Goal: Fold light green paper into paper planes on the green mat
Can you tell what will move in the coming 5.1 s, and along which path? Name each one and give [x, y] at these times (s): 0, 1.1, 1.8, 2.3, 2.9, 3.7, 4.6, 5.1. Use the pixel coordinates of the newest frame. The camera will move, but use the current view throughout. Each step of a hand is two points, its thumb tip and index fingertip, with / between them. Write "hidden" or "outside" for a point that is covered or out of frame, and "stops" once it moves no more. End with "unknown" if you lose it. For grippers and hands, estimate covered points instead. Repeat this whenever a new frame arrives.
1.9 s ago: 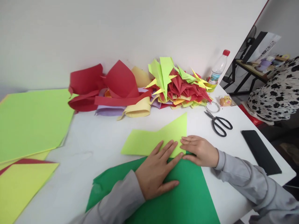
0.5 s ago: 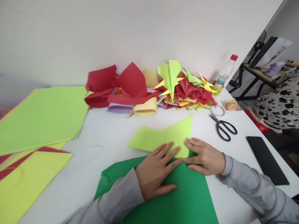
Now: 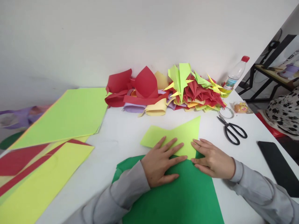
light green folded paper: [176, 138] [175, 141] [176, 141] [174, 143] [179, 140] [182, 144] stops
left hand: [175, 175]/[187, 157] [176, 181]/[186, 161] [174, 176]/[180, 152] [179, 193]/[185, 161] [170, 177]/[174, 151] [162, 154]/[156, 133] [187, 193]/[189, 170] [185, 194]/[182, 164]
right hand: [196, 166]/[190, 162] [193, 171]/[187, 161] [194, 166]/[187, 160] [195, 163]/[191, 160] [188, 166]/[184, 162] [193, 165]/[185, 162] [189, 169]/[183, 163] [189, 169]/[184, 163]

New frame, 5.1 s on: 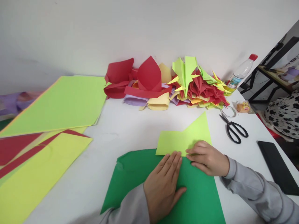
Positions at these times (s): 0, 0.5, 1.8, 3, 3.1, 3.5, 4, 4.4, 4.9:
light green folded paper: [186, 140] [187, 140] [189, 139] [187, 139] [186, 139] [186, 141] [198, 134] [187, 139] [175, 134]
left hand: [186, 189]/[184, 160] [185, 184]/[175, 154] [183, 186]/[168, 155] [180, 158]/[181, 155] [181, 161]/[183, 157] [178, 162]/[182, 159] [157, 142]/[161, 143] [177, 164]/[183, 159] [160, 148]/[166, 148]
right hand: [191, 165]/[186, 159] [191, 165]/[186, 160] [195, 159]/[193, 161] [184, 155]/[185, 156] [184, 156]/[186, 158] [184, 159]/[185, 161] [200, 145]/[196, 145] [186, 158]/[184, 157] [204, 140]/[200, 140]

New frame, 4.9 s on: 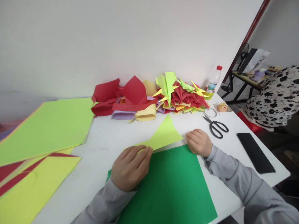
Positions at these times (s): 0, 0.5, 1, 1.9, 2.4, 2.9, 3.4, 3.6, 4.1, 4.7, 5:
light green folded paper: [161, 138] [165, 145] [166, 146] [175, 157] [175, 158] [175, 157] [173, 153] [168, 147] [170, 141] [171, 140] [171, 143]
left hand: [148, 153]/[154, 152] [151, 151]/[144, 136] [154, 166]/[146, 152] [174, 212]/[174, 208] [173, 218]/[174, 210] unknown
right hand: [188, 140]/[186, 141] [181, 148]/[179, 135] [183, 144]/[179, 131] [186, 145]/[182, 142] [187, 144]/[183, 142] [191, 134]/[184, 141] [194, 132]/[184, 141] [197, 133]/[183, 137] [178, 154]/[174, 149] [169, 155]/[171, 155] [168, 158]/[170, 159]

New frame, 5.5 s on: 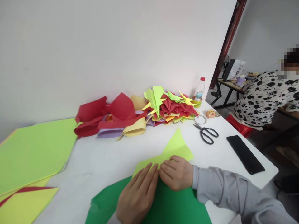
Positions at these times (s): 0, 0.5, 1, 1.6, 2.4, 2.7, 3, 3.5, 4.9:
light green folded paper: [166, 156] [163, 158] [151, 155] [149, 156] [158, 155] [163, 150] [170, 140] [160, 155] [151, 163]
left hand: [152, 182]/[160, 174] [149, 186]/[159, 178] [135, 178]/[144, 171] [136, 178]/[144, 171] [144, 177]/[149, 173] [139, 172]/[141, 171] [131, 170]/[134, 168] [146, 176]/[151, 174] [153, 181]/[158, 176]
right hand: [160, 173]/[162, 174] [162, 173]/[166, 174] [174, 154]/[174, 154] [169, 161]/[165, 156] [168, 166]/[164, 164] [174, 156]/[170, 155] [179, 150]/[173, 149] [169, 166]/[165, 164] [164, 171]/[160, 169]

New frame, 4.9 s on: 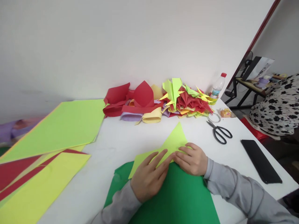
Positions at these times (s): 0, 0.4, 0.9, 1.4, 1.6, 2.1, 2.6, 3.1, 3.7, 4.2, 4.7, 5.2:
light green folded paper: [166, 151] [160, 148] [167, 150] [175, 144] [176, 142] [181, 133] [176, 135] [132, 143] [148, 154] [146, 154] [149, 155] [149, 155]
black scissors: [219, 131] [219, 131] [219, 131] [219, 131] [219, 131] [219, 131] [219, 131] [220, 130] [205, 138] [203, 153] [198, 165] [197, 166]
left hand: [167, 167]/[171, 164] [160, 161]/[164, 161] [166, 167]/[171, 164] [163, 161]/[167, 160] [158, 157]/[162, 158] [148, 152]/[153, 151] [170, 164]/[166, 140] [147, 151]/[144, 141] [148, 149]/[149, 142] [149, 147]/[150, 145] [151, 146]/[155, 145] [151, 147]/[154, 145]
right hand: [177, 160]/[174, 157] [190, 146]/[185, 143] [175, 163]/[172, 161] [182, 157]/[178, 155] [186, 151]/[183, 149] [195, 143]/[189, 141] [192, 142]/[190, 148] [211, 131]/[209, 127] [204, 139]/[204, 132] [216, 141]/[196, 150] [208, 143]/[185, 160] [207, 145]/[184, 161]

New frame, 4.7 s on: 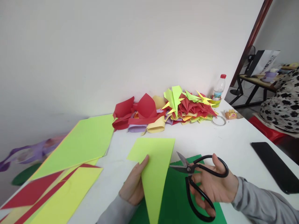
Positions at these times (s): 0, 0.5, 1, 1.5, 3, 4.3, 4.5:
light green folded paper: [154, 166] [154, 166] [156, 167] [157, 166] [160, 170] [158, 169] [157, 169]
black scissors: [199, 177] [199, 179] [199, 179] [202, 171] [204, 174] stops
left hand: [155, 157]/[160, 155] [156, 158]/[159, 155] [158, 160]/[160, 157] [162, 164]/[159, 159] [169, 173]/[166, 167] stops
right hand: [210, 151]/[188, 170] [210, 153]/[188, 172] [210, 157]/[189, 174] [214, 153]/[195, 171] [206, 151]/[186, 176] stops

